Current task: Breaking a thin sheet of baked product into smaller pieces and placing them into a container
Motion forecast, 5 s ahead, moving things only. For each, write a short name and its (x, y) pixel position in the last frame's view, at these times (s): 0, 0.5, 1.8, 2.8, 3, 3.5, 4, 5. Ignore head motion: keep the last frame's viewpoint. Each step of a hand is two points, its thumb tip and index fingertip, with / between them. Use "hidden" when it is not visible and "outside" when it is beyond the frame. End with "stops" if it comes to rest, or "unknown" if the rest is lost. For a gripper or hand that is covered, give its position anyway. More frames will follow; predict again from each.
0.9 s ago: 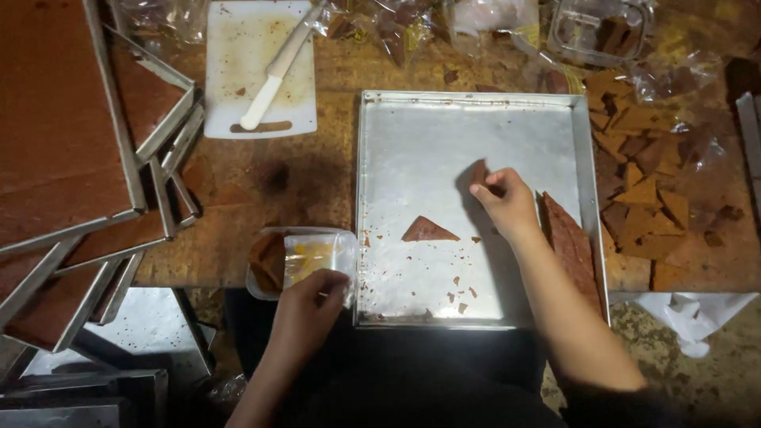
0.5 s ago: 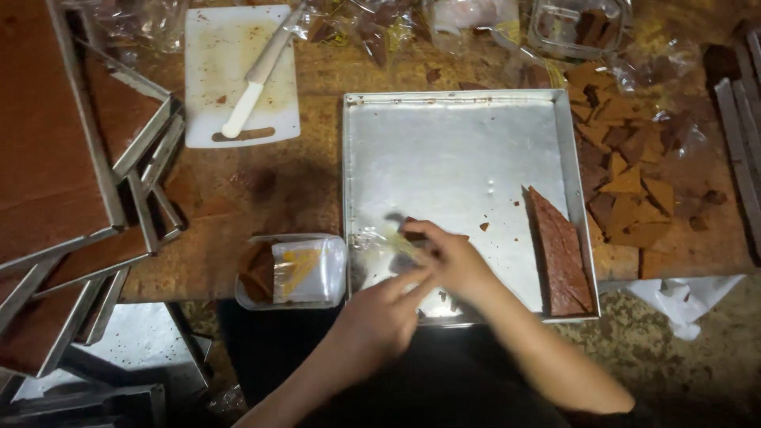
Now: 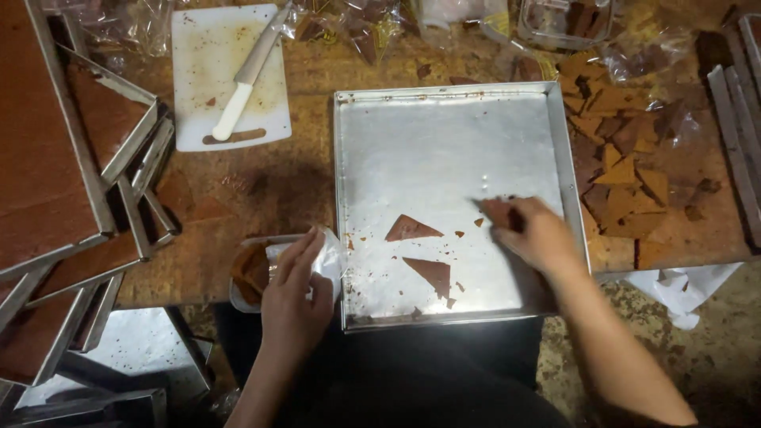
long brown baked sheet: (504, 215) (452, 239) (470, 252) (362, 276) (335, 274) hidden hidden hidden
pointed baked shard: hidden (528, 263) (528, 263) (528, 263) (528, 263) (528, 263) (494, 215) (467, 261)
small clear plastic bag: (326, 252) (331, 248) (366, 246) hidden hidden hidden hidden hidden
small clear plastic bag: hidden hidden hidden (298, 263) (335, 255) hidden hidden hidden
small clear plastic bag: hidden hidden hidden hidden hidden (294, 263) (299, 263) (367, 255)
left hand: (316, 277)/(322, 235) (332, 283)/(345, 251) (364, 266)/(381, 239) (328, 286)/(328, 274) (334, 284)/(344, 243) (353, 284)/(340, 275) (338, 273)/(338, 272) (390, 303)/(386, 288)
right hand: (498, 233)/(508, 203) (444, 255)/(462, 243) (474, 251)/(477, 233) (371, 297)/(364, 262) (365, 283)/(351, 264) (539, 244)/(528, 214) (499, 249)/(493, 229) (387, 320)/(392, 295)

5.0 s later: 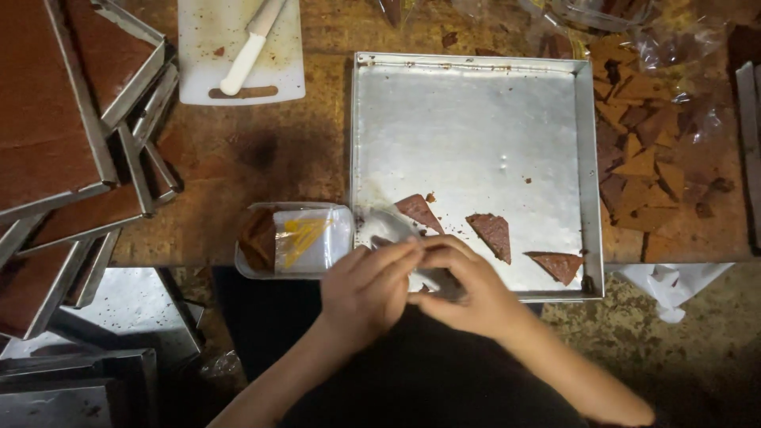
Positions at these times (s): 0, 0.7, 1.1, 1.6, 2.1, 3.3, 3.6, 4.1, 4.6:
jagged triangular baked piece: (449, 254) (449, 254) (449, 254) (450, 257) (452, 259) hidden hidden (421, 265) hidden
pointed baked shard: (491, 234) (491, 234) (502, 216) (450, 245) hidden hidden hidden hidden hidden
baked corner wedge: (555, 265) (555, 265) (555, 265) (555, 265) (551, 260) (449, 235) (461, 262) hidden hidden
small clear plastic bag: (392, 228) (479, 211) hidden hidden hidden hidden hidden hidden hidden
small clear plastic bag: (309, 239) (309, 239) (313, 233) (416, 236) hidden hidden hidden hidden hidden
small clear plastic bag: hidden hidden hidden (313, 240) (313, 240) (405, 222) (438, 260) hidden hidden
small clear plastic bag: hidden hidden hidden hidden hidden (316, 238) (316, 238) (314, 232) (399, 233)
left hand: (416, 279)/(410, 264) (372, 257)/(377, 240) (338, 263)/(345, 251) (410, 283)/(434, 268) (457, 281)/(437, 267) (397, 254)/(426, 215) (405, 276)/(420, 259) (330, 256)/(329, 248) (394, 287)/(416, 266)
right hand: (409, 297)/(416, 272) (498, 238)/(486, 211) (481, 231)/(485, 212) (454, 245)/(447, 223) (543, 277)/(555, 253) (444, 264)/(432, 244) (466, 249)/(454, 221) (434, 278)/(432, 259) (440, 253)/(424, 223)

